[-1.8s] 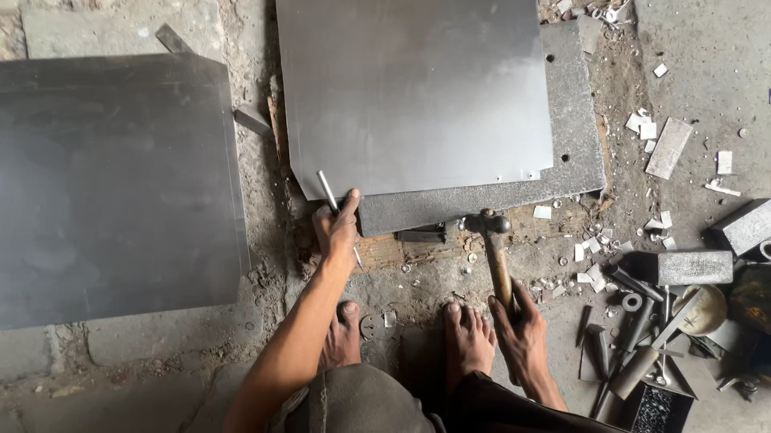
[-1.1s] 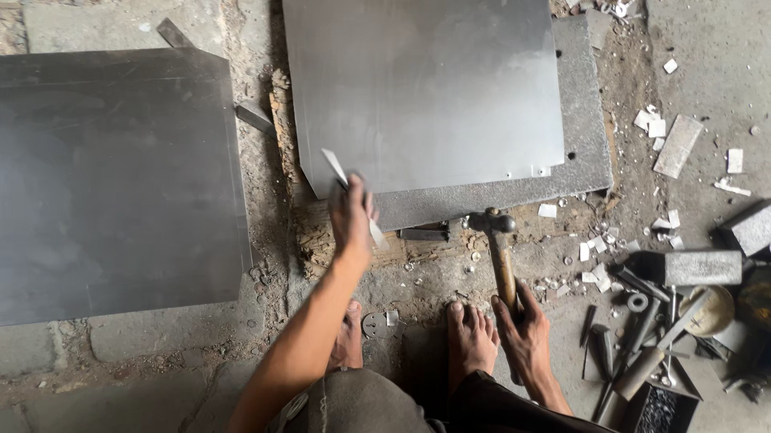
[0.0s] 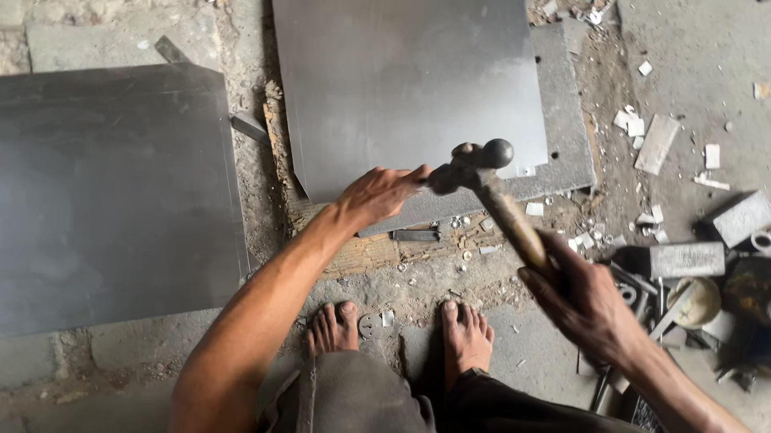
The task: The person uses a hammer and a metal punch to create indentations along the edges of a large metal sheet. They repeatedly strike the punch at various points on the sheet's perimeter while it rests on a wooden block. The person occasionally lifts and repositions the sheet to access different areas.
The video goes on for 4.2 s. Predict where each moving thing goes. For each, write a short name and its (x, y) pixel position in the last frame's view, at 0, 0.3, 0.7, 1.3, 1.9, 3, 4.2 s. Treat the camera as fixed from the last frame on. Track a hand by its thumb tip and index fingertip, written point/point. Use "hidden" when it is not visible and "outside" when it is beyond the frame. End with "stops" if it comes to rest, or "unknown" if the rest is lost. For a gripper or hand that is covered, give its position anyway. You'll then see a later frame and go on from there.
large steel sheet with clipped corners and punched holes: (407, 72) (407, 72) (407, 72) (407, 72) (420, 70) (460, 51) (460, 51)
ball-peen hammer with wooden handle: (520, 231) (544, 249) (565, 267) (474, 238) (500, 268) (510, 273) (526, 236)
slim pointed metal punch: (422, 184) (390, 163) (467, 184) (393, 149) (316, 186) (355, 166) (392, 157)
left hand: (415, 182)/(442, 174) (398, 174)/(404, 171) (461, 186)/(474, 161) (400, 152)/(396, 141) (341, 190)/(337, 196) (367, 164)/(350, 147) (405, 176)/(405, 162)
right hand: (534, 286)/(540, 251) (537, 293)/(552, 253) (553, 311)/(571, 275) (472, 262)/(486, 231) (494, 296)/(512, 274) (502, 297)/(520, 272) (525, 282)/(543, 241)

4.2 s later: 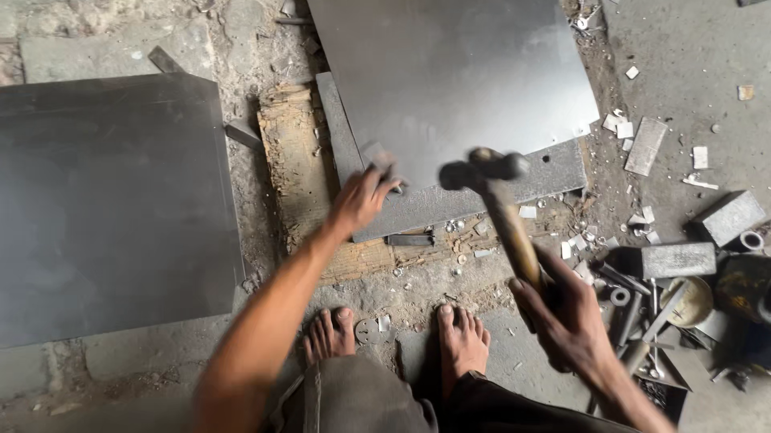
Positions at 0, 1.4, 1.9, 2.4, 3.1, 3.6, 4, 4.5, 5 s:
large steel sheet with clipped corners and punched holes: (448, 60) (442, 60) (443, 19) (491, 112) (178, 131) (185, 133) (193, 140) stops
ball-peen hammer with wooden handle: (516, 243) (509, 322) hidden hidden (506, 334) (506, 334) (516, 332) (538, 324) (533, 247)
slim pointed metal punch: (385, 171) (356, 165) (404, 182) (376, 164) (223, 258) (225, 260) (348, 183) (374, 179) (421, 199)
left hand: (398, 189)/(397, 175) (362, 176)/(355, 163) (421, 192)/(409, 195) (396, 177)/(381, 190) (241, 236)/(240, 241) (240, 240)/(245, 244) (359, 183)/(346, 171) (386, 183)/(385, 175) (405, 199)/(423, 187)
right hand: (517, 289)/(533, 248) (504, 340)/(498, 328) (493, 248)/(483, 243) unknown

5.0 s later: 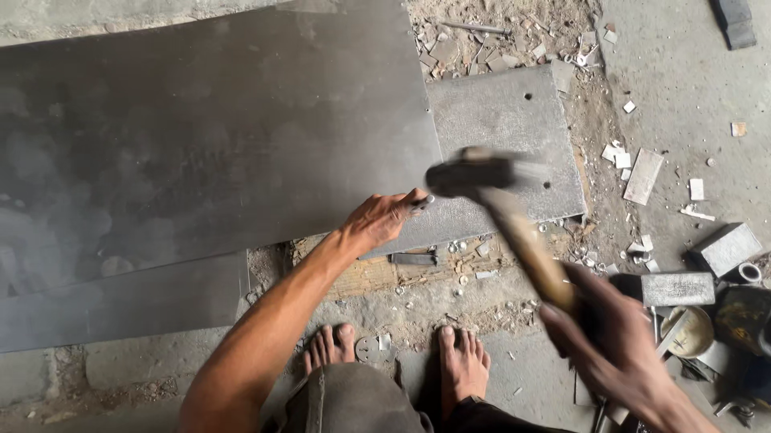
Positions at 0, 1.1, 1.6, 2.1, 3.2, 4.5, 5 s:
large steel sheet with clipped corners and punched holes: (193, 144) (193, 144) (193, 144) (207, 130) (280, 115) (268, 119) (268, 119)
ball-peen hammer with wooden handle: (532, 253) (488, 256) (465, 243) (504, 325) (502, 323) (675, 292) (507, 242)
slim pointed metal punch: (422, 202) (386, 160) (370, 158) (210, 254) (293, 227) (425, 195) (420, 193)
left hand: (406, 201)/(425, 191) (395, 167)/(391, 150) (379, 171)/(375, 157) (221, 244)/(226, 254) (315, 216)/(314, 234) (410, 193)/(423, 193) (404, 200)/(425, 186)
right hand: (542, 309)/(549, 267) (488, 289)/(499, 262) (468, 278)/(474, 261) (505, 266)/(508, 256) (539, 177)/(544, 178) (583, 328)/(600, 290) (533, 304)/(545, 270)

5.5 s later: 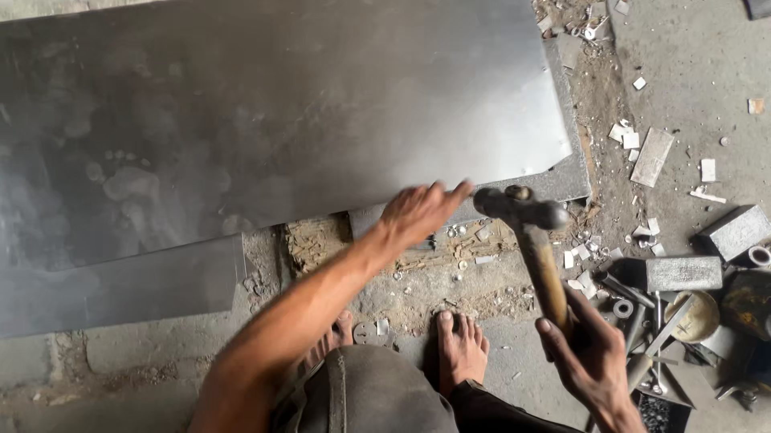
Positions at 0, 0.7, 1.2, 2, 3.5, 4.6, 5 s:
large steel sheet with clipped corners and punched holes: (267, 114) (267, 114) (269, 120) (357, 94) (374, 105) stops
ball-peen hammer with wooden handle: (545, 277) (476, 258) (515, 326) (497, 320) (526, 311) (533, 275) (492, 262)
slim pointed metal punch: (446, 198) (365, 168) (236, 269) (272, 233) (400, 178) (392, 211) (385, 161)
left hand: (438, 202)/(444, 188) (384, 167)/(377, 167) (242, 248)/(242, 252) (287, 214)/(285, 229) (400, 177)/(403, 165) (419, 214)/(417, 212) (401, 162)/(401, 152)
right hand: (538, 322)/(560, 281) (476, 288)/(488, 255) (515, 336)/(514, 330) (519, 172)/(516, 176) (527, 348)/(537, 316) (533, 325)/(552, 278) (492, 301)/(502, 266)

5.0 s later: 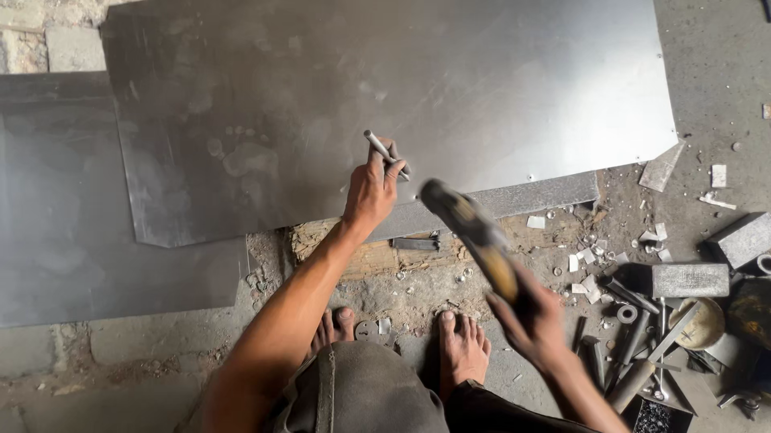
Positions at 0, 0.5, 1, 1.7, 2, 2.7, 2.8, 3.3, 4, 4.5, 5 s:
large steel sheet with clipped corners and punched holes: (383, 99) (383, 99) (376, 97) (442, 84) (443, 87) (443, 87) (443, 87) (443, 87) (443, 87) (441, 89) (503, 51)
ball-peen hammer with wooden handle: (492, 259) (462, 247) (502, 295) (505, 294) (507, 296) (708, 322) (516, 236) (559, 277) (460, 245) (490, 277) (493, 278)
slim pointed metal punch: (387, 155) (339, 179) (219, 251) (331, 241) (359, 184) (434, 186) (427, 184) (463, 201) (382, 174) (245, 239) (325, 188)
left hand: (402, 157)/(403, 147) (353, 181)/(345, 174) (226, 221)/(231, 236) (344, 221)/(349, 237) (356, 183)/(341, 170) (417, 187)/(435, 179) (416, 188)/(436, 175) (451, 209)/(469, 198) (381, 175)/(378, 173) (262, 235)/(256, 236) (348, 188)/(325, 186)
right hand: (490, 297)/(501, 263) (467, 282)/(479, 257) (497, 324)/(511, 304) (499, 324)/(511, 304) (500, 324)/(514, 305) (599, 315)/(606, 284) (543, 296)/(556, 256) (548, 320)/(563, 284) (470, 279)/(481, 250) (487, 308)/(500, 289) (490, 310)/(503, 292)

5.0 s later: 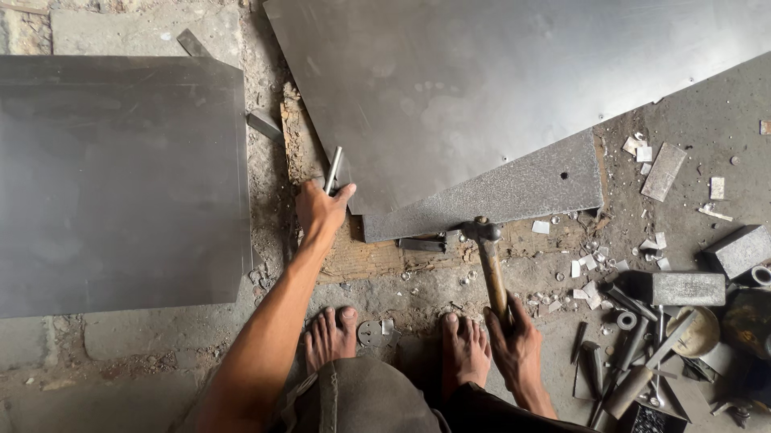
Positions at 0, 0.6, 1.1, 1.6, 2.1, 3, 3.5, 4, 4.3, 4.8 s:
ball-peen hammer with wooden handle: (495, 283) (496, 282) (495, 283) (493, 283) (501, 287) (533, 260) (564, 288) (439, 222) (446, 221) (431, 231)
slim pointed metal punch: (329, 186) (348, 177) (339, 173) (338, 172) (367, 178) (432, 196) (457, 198) (358, 164) (359, 161) (325, 146)
left hand: (352, 187)/(329, 185) (369, 178)/(349, 181) (364, 173)/(348, 171) (365, 173)/(347, 172) (360, 168)/(349, 155) (429, 190)/(447, 191) (441, 208)/(453, 199) (364, 160)/(358, 151) (369, 165)/(363, 156) (335, 146)/(331, 138)
right hand: (491, 315)/(505, 297) (491, 316)/(505, 297) (489, 315)/(504, 299) (489, 317)/(504, 299) (494, 320)/(511, 297) (544, 307)/(553, 271) (551, 332)/(570, 294) (444, 254)/(455, 228) (452, 253)/(461, 245) (438, 257)/(447, 230)

